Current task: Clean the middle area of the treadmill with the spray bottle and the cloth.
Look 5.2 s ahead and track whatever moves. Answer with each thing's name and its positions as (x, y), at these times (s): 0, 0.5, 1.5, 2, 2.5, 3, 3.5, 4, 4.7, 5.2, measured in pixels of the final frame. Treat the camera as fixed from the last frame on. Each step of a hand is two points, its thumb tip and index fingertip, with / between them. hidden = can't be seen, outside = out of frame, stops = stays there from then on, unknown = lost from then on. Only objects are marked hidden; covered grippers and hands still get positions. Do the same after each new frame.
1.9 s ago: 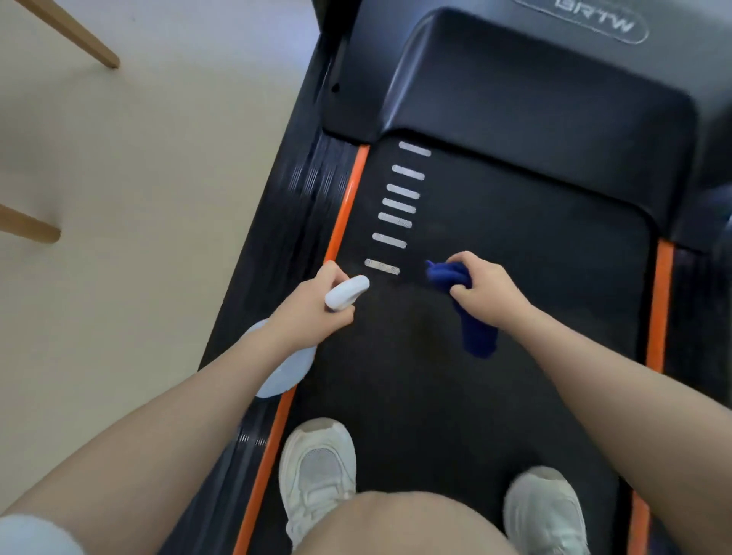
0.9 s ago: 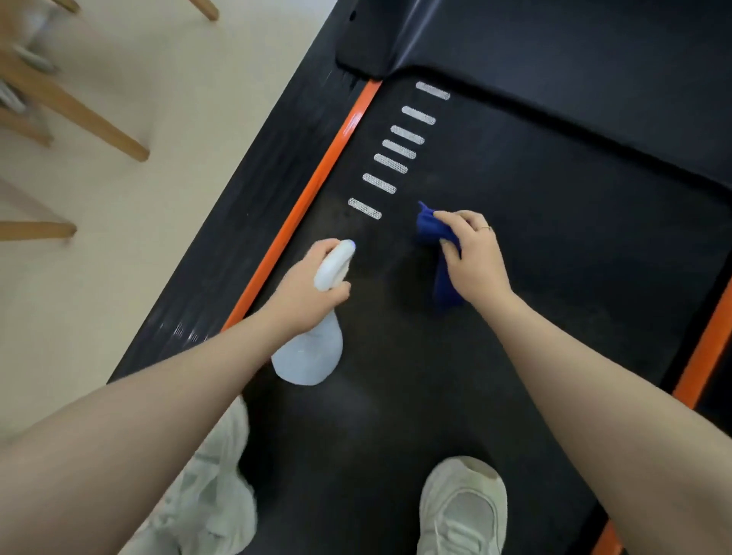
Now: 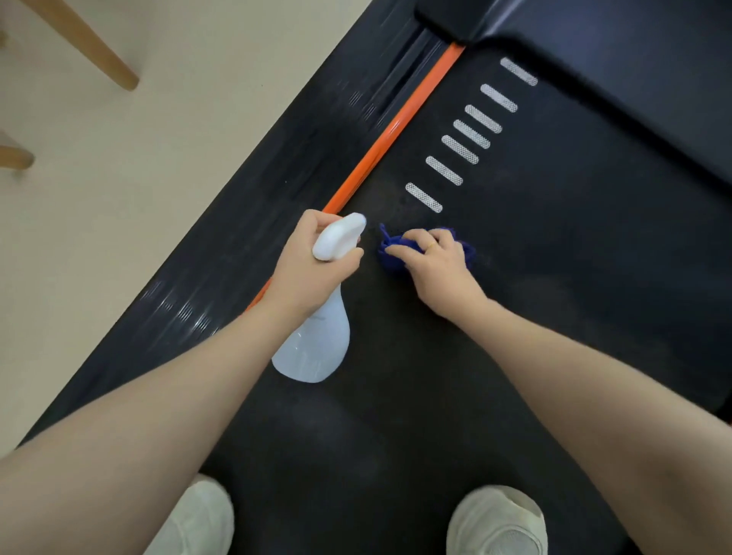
white spray bottle: (320, 306) (299, 297) (310, 302) (365, 345) (328, 302) (296, 269) (301, 269) (316, 276) (334, 282) (356, 279)
blue cloth: (423, 251) (379, 245) (437, 258) (531, 297) (447, 267) (395, 221) (379, 252) (405, 263) (486, 222) (482, 241)
left hand: (360, 249)/(344, 222) (328, 228)/(320, 213) (337, 228)/(326, 209) (426, 313)/(420, 308) (356, 241)/(361, 237) (316, 211)/(317, 178) (330, 214)/(335, 185) (355, 226)/(357, 194) (397, 241)/(396, 231) (412, 244)/(426, 218)
right hand: (415, 277)/(395, 252) (371, 257)/(357, 239) (422, 237)/(421, 214) (530, 268)/(530, 243) (426, 273)/(433, 238) (376, 239)/(366, 220) (352, 256)/(341, 242) (376, 254)/(359, 237) (480, 201)/(473, 181) (465, 228)/(451, 206)

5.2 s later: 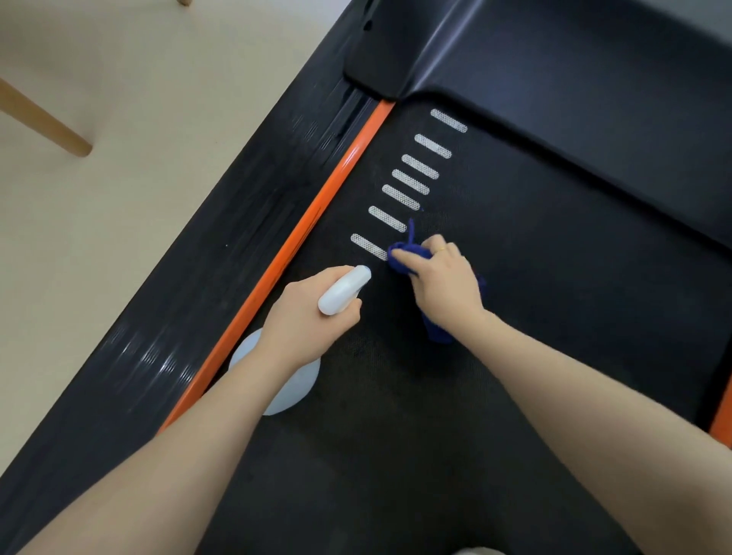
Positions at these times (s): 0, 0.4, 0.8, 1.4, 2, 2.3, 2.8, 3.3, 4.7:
white spray bottle: (297, 343) (304, 349) (328, 373) (366, 392) (379, 382) (381, 382) (384, 386) (423, 422) (464, 358)
blue cloth: (432, 284) (427, 325) (481, 335) (482, 384) (509, 349) (473, 387) (503, 386) (574, 431) (541, 335)
left hand: (353, 301)/(365, 273) (359, 306)/(373, 283) (380, 333)/(386, 324) (426, 357)/(439, 335) (426, 337)/(436, 322) (438, 342)/(443, 319) (454, 355)/(457, 334) (491, 398)/(488, 383) (496, 330)/(518, 304)
right hand: (415, 272)/(399, 252) (411, 320)/(391, 298) (468, 330)/(452, 305) (471, 410)/(447, 377) (501, 333)/(482, 304) (457, 389)/(435, 357) (489, 404)/(466, 367) (581, 409)/(565, 372) (525, 340)/(507, 302)

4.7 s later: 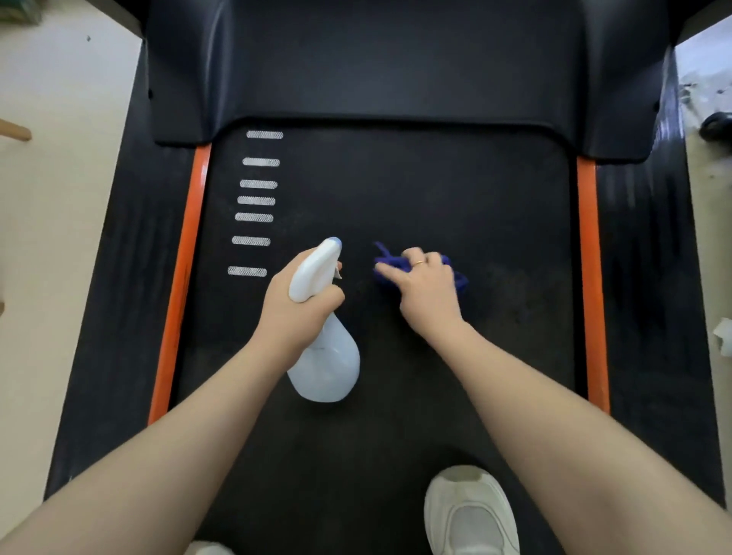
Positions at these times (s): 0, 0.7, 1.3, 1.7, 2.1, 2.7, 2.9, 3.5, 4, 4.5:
white spray bottle: (320, 327) (332, 330) (363, 331) (380, 337) (405, 327) (411, 328) (410, 328) (391, 325) (382, 336) (399, 345)
blue cloth: (420, 271) (406, 332) (477, 297) (484, 314) (525, 296) (544, 300) (541, 300) (505, 299) (504, 339) (510, 353)
left hand: (335, 292)/(346, 263) (357, 298)/(368, 264) (398, 295)/(407, 271) (432, 306)/(429, 291) (444, 290)/(451, 269) (454, 287)/(455, 264) (453, 288)/(454, 270) (424, 282)/(434, 262) (409, 295)/(418, 280) (437, 314)/(449, 282)
right hand: (408, 282)/(381, 258) (403, 374)/(366, 351) (482, 298)/(455, 262) (491, 326)/(464, 288) (535, 302)/(511, 269) (555, 302)/(531, 270) (554, 304)/(531, 269) (515, 295)/(509, 255) (506, 338)/(500, 294) (513, 350)/(507, 309)

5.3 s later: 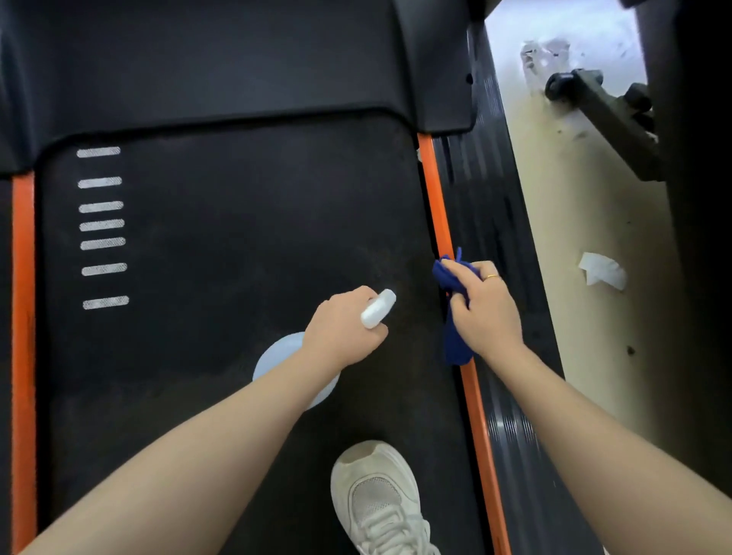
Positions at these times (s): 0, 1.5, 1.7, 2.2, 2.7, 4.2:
white spray bottle: (321, 350) (304, 325) (347, 325) (397, 325) (383, 275) (279, 328)
blue cloth: (457, 307) (419, 292) (451, 313) (512, 316) (480, 195) (400, 292)
left hand: (379, 323)/(375, 304) (340, 268)/(328, 243) (399, 284)/(394, 259) (457, 307)/(458, 281) (423, 229)/(417, 211) (314, 291)/(312, 268)
right hand: (458, 288)/(448, 255) (407, 318)/(390, 280) (453, 295)/(439, 267) (513, 315)/(496, 284) (467, 212)/(448, 196) (387, 289)/(380, 258)

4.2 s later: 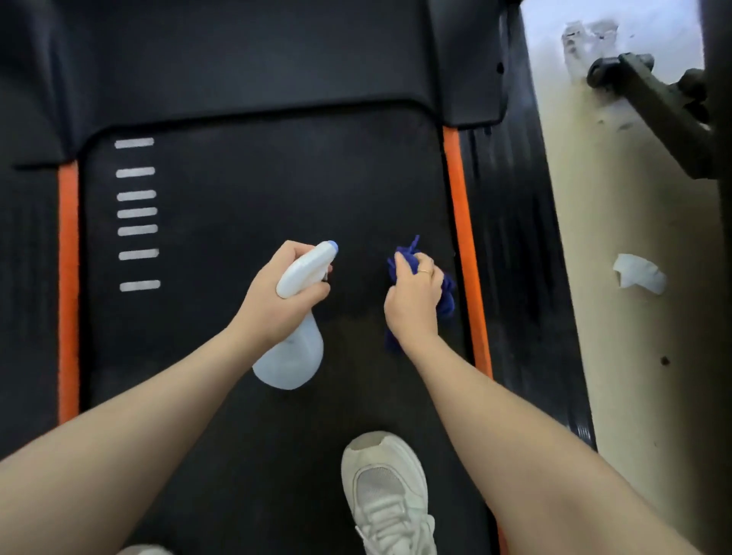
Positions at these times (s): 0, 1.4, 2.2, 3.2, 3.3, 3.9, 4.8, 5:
white spray bottle: (294, 320) (61, 495) outside outside outside outside outside outside
blue cloth: (416, 288) (188, 354) (150, 361) (146, 396) (151, 346) (144, 415) (175, 398) (179, 372)
left hand: (328, 286)/(328, 263) (82, 427)/(87, 406) outside outside outside outside outside outside
right hand: (404, 285)/(397, 253) (183, 354)/(167, 323) (152, 406)/(121, 379) (137, 413)/(113, 405) (138, 353)/(123, 342) (129, 431)/(102, 406) (167, 401)/(149, 382) (167, 385)/(161, 355)

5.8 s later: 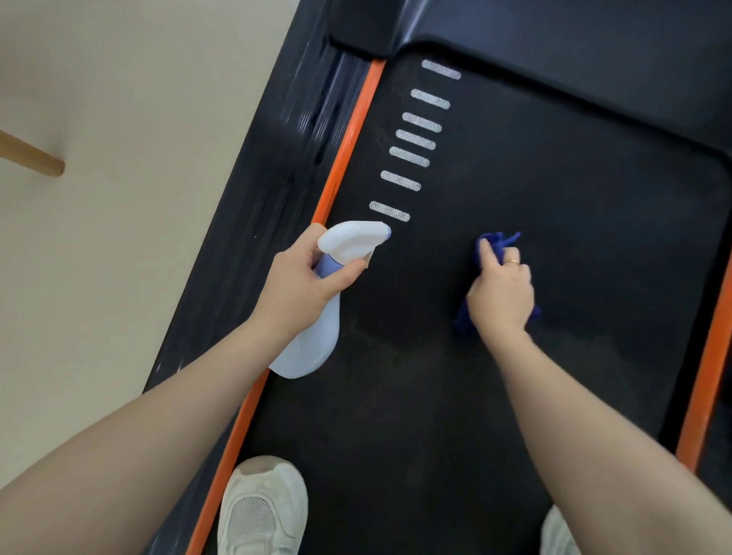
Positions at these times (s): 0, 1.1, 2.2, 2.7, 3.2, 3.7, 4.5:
white spray bottle: (318, 302) (394, 407) (433, 440) (396, 401) (404, 406) (430, 402) (481, 408)
blue cloth: (494, 281) (546, 356) (538, 344) (494, 326) (464, 358) (496, 351) (544, 351)
left hand: (358, 262)/(344, 248) (446, 357)/(441, 347) (454, 390)/(449, 378) (425, 343)/(407, 325) (438, 363)/(427, 329) (459, 349)/(442, 319) (525, 362)/(515, 324)
right hand: (490, 280)/(489, 240) (536, 339)/(521, 303) (533, 336)/(529, 300) (481, 327)/(460, 287) (445, 384)/(413, 357) (490, 371)/(459, 352) (543, 385)/(510, 358)

